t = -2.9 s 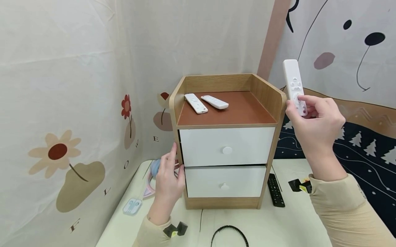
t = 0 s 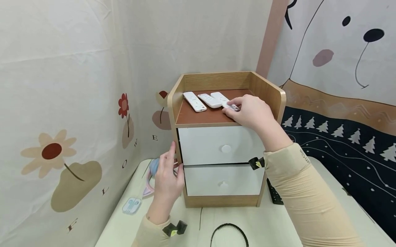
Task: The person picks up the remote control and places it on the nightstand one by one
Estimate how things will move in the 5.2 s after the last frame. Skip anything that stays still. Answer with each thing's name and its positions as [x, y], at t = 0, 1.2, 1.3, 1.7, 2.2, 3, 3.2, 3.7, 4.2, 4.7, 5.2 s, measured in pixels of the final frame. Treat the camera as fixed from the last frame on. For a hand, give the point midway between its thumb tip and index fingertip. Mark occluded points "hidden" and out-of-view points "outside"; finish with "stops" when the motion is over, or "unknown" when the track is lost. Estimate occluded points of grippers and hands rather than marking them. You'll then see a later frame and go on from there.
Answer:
right hand: [221, 107] [225, 100] [226, 99] [238, 97] [265, 94] [289, 120] [287, 131] [282, 151] [279, 168] [276, 179] [273, 186]

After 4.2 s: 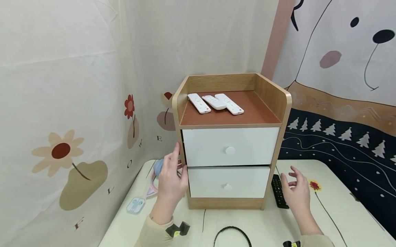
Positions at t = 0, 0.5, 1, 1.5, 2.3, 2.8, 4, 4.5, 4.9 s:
black remote control: [278, 191] [278, 191] [278, 190] [277, 189] [281, 182] [283, 173] [298, 110] [302, 94] [301, 82]
right hand: [283, 171] [281, 182] [277, 189] [278, 199] [279, 191] [281, 180] [298, 121] [301, 109] [300, 100]

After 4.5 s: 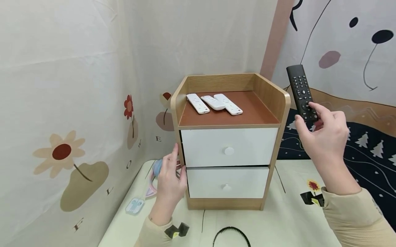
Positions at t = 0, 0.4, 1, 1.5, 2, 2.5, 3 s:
black remote control: [303, 94] [302, 81] [257, 94] [254, 104] [249, 111] [243, 106] [240, 103]
right hand: [300, 109] [299, 100] [259, 110] [253, 117] [248, 117] [236, 111] [235, 107]

